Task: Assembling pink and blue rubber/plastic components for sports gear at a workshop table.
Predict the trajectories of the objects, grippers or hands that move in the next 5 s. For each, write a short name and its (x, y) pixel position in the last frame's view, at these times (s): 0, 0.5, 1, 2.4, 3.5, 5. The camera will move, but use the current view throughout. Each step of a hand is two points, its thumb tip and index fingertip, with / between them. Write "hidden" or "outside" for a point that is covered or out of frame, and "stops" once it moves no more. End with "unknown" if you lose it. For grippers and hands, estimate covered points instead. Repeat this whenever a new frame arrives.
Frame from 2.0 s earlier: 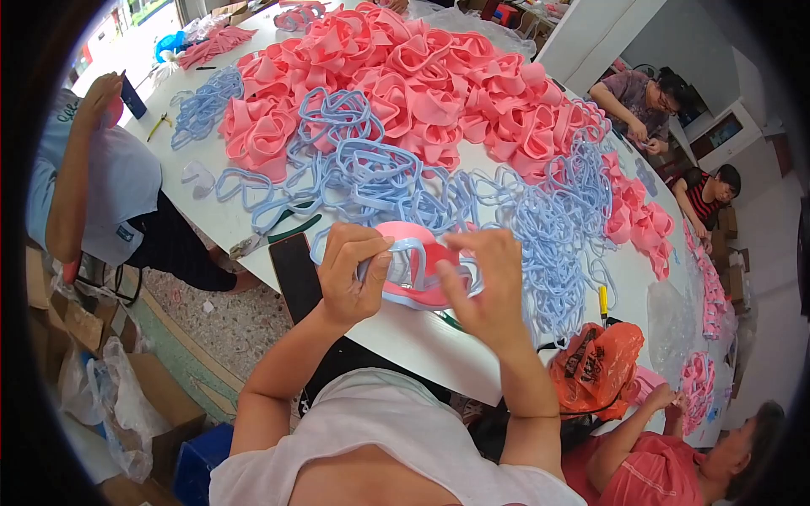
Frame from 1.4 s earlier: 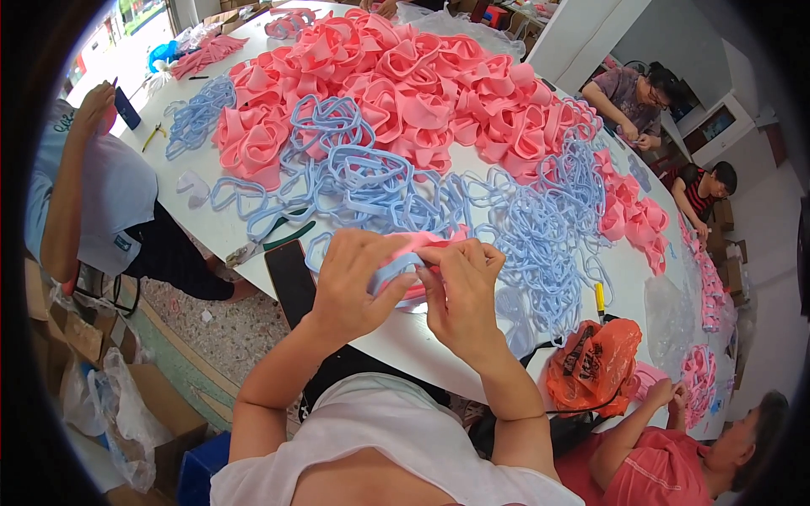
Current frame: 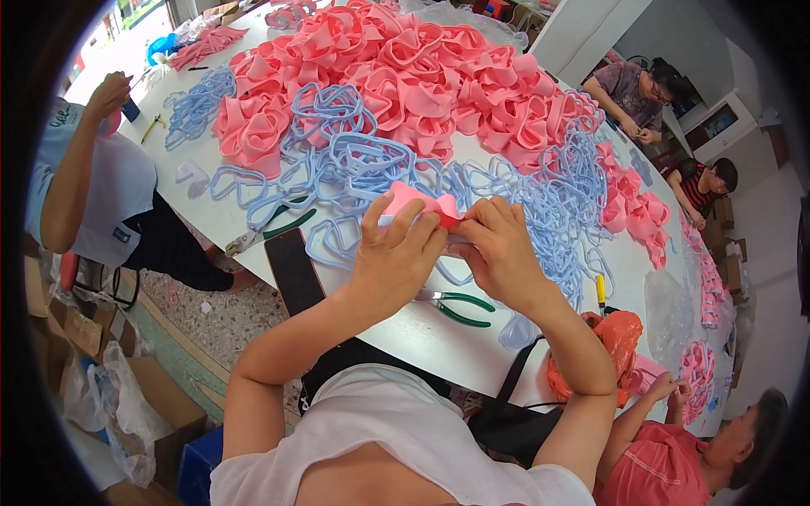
pink and blue swim mask: (428, 218) (438, 219) (442, 223) (366, 218) (386, 223) (374, 193)
green-handled pliers: (435, 299) (435, 299) (435, 299) (479, 221) (463, 206) (448, 218)
left hand: (436, 250)/(441, 228) (420, 239)/(418, 221) (429, 245)/(428, 224) (355, 234)/(351, 217) (372, 228)/(365, 211) (361, 204)/(348, 193)
right hand: (457, 250)/(459, 234) (471, 231)/(480, 202) (465, 228)/(476, 213) (504, 251)/(493, 224) (500, 210)/(499, 195) (482, 241)/(484, 231)

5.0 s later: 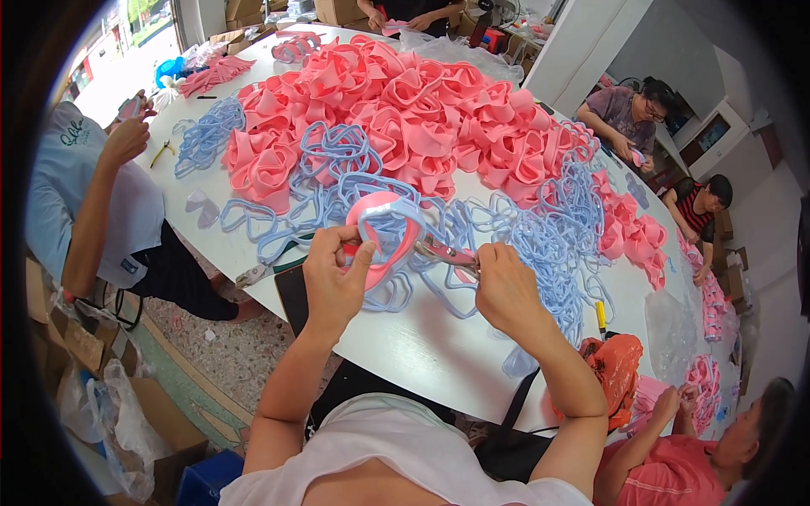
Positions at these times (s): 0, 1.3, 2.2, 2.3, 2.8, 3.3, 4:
pink and blue swim mask: (383, 233) (403, 271) (404, 273) (385, 257) (393, 281) (379, 254) (400, 290)
green-handled pliers: (453, 256) (503, 251) (461, 259) (482, 257) (435, 334) (438, 335) (439, 282)
left hand: (371, 243)/(359, 233) (369, 278)/(366, 252) (380, 268)/(382, 250) (354, 257)/(355, 241) (350, 263)/(356, 246) (340, 236)/(345, 226) (376, 278)/(385, 262)
right hand: (485, 276)/(487, 266) (533, 248)/(534, 241) (501, 253)/(502, 248) (513, 270)/(512, 260) (455, 349)/(459, 333) (464, 346)/(463, 337) (475, 276)/(474, 263)

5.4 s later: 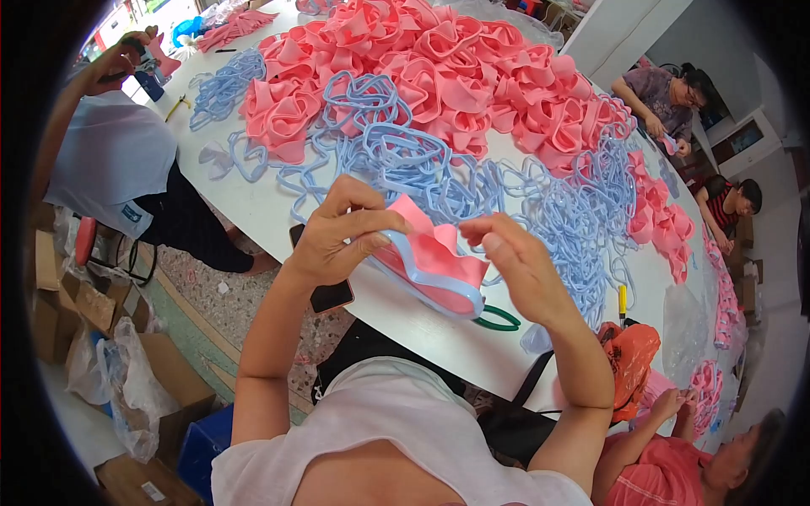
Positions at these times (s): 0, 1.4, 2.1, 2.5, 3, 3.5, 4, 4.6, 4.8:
pink and blue swim mask: (428, 259) (403, 260) (425, 197) (425, 195) (440, 197) (465, 204) (481, 216) (439, 201) (420, 198)
green-handled pliers: (487, 316) (487, 316) (487, 316) (487, 316) (487, 316) (487, 316) (487, 316) (459, 304) (474, 285)
left hand: (387, 242)/(404, 226) (436, 221)/(451, 205) (433, 230)/(424, 211) (431, 238)/(428, 229) (391, 195)/(364, 163) (408, 211)/(398, 183) (431, 224)/(431, 199) (391, 214)/(390, 193) (377, 214)/(376, 193)
right hand: (475, 248)/(471, 228) (485, 226)/(476, 212) (467, 227)/(481, 203) (459, 239)/(484, 213) (487, 241)/(501, 215) (497, 237)/(522, 210) (512, 245)/(538, 224) (482, 316)/(482, 304) (504, 300)/(496, 287)

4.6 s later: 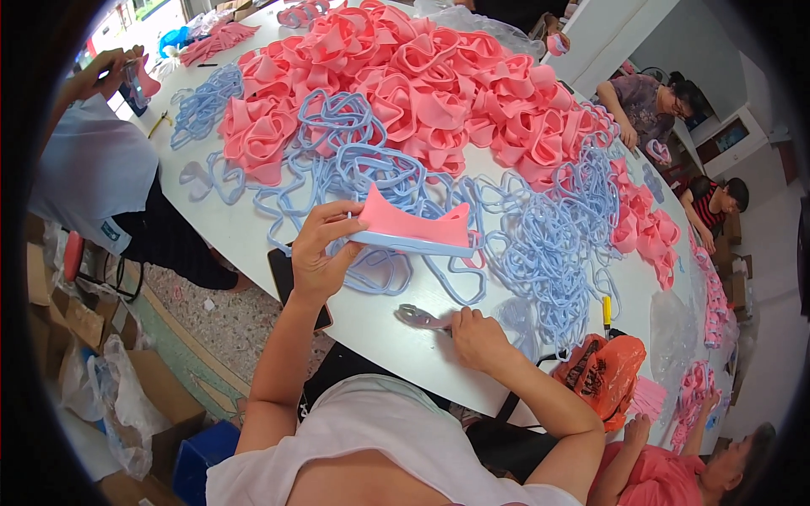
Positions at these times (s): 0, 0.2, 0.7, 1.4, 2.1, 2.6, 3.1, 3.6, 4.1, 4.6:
pink and blue swim mask: (413, 226) (382, 226) (378, 242) (377, 253) (378, 251) (374, 252) (377, 259) (375, 259) (350, 225) (428, 268)
green-handled pliers: (439, 324) (453, 306) (456, 255) (453, 250) (457, 252) (453, 248) (451, 246) (460, 253) (473, 265) (438, 333)
left hand: (365, 240)/(362, 221) (351, 240)/(349, 220) (357, 262)/(361, 244) (372, 270)/(371, 248) (365, 273)/(359, 256) (366, 273)/(359, 257) (372, 276)/(367, 259) (362, 278)/(355, 262) (334, 257)/(324, 245) (385, 272)/(380, 251)
right hand: (463, 334)/(463, 323) (483, 319)/(476, 307) (495, 244)/(493, 223) (498, 223)/(506, 221) (502, 230)/(507, 220) (493, 219)/(499, 214) (490, 218)/(499, 216) (510, 215)/(512, 211) (500, 281)/(502, 269) (468, 304)/(480, 271)

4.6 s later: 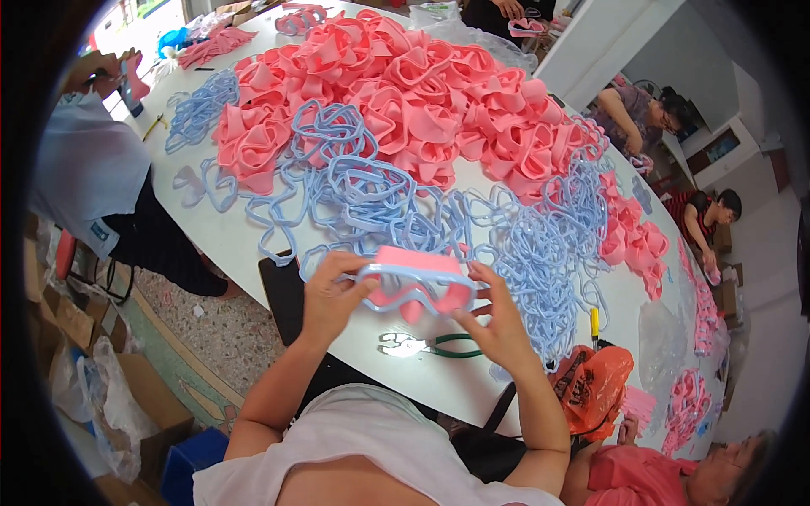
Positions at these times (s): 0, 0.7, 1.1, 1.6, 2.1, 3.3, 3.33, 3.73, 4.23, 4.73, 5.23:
pink and blue swim mask: (416, 282) (603, 290) (628, 284) (628, 284) hidden hidden hidden hidden hidden hidden hidden
light blue mask frame: (373, 183) (380, 189) (426, 199) (394, 215) (404, 221) (417, 243) (417, 244) (416, 254) (418, 251) (418, 260) (421, 262)
pink rubber mask skirt: hidden hidden hidden (440, 146) (438, 137) (416, 250) (416, 250) (416, 260) stops
left hand: (374, 284)/(369, 263) (368, 204)/(365, 190) (395, 263)/(399, 245) (347, 187)/(359, 194) (335, 188)/(353, 189) (391, 229)/(377, 215) (392, 231)/(375, 215) (384, 243)/(383, 235) (383, 236)/(372, 216) (384, 241)/(379, 240) (390, 251)/(389, 223)
right hand: (455, 317)/(468, 284) (610, 282)/(621, 279) (429, 215)/(414, 213) (425, 157)/(431, 150) (440, 159)/(443, 144) (451, 250)/(460, 234) (452, 251)/(460, 235) (449, 265)/(451, 239) (454, 263)/(455, 226) (449, 274)/(449, 252) (450, 255)/(456, 242)

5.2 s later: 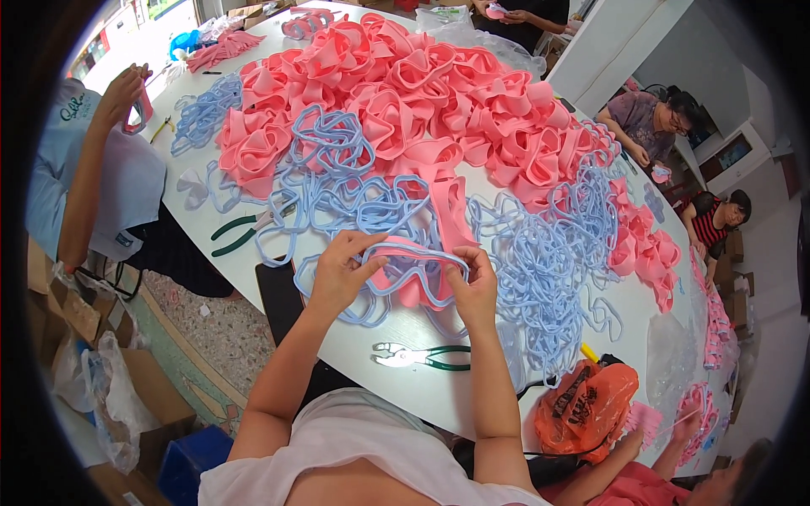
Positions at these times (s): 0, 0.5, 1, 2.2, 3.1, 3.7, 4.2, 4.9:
light blue mask frame: (415, 271) (422, 275) (419, 270) (420, 278) (430, 285) (431, 279) (433, 280) (408, 280)
pink rubber mask skirt: (414, 272) (418, 281) (417, 278) (422, 286) (432, 291) (431, 283) (433, 285) (408, 286)
left hand: (383, 259)/(382, 231) (384, 255)/(392, 230) (376, 254)/(383, 239) (371, 256)/(376, 243) (377, 267)/(387, 249) (377, 261)/(387, 245) (381, 260)/(388, 245) (359, 259)/(366, 246)
right hand: (447, 264)/(454, 250) (449, 277)/(461, 257) (468, 280)/(475, 267) (446, 321)/(442, 284) (437, 335)/(432, 277) (404, 322)/(428, 273) (413, 318)/(436, 266) (479, 309)/(475, 272)

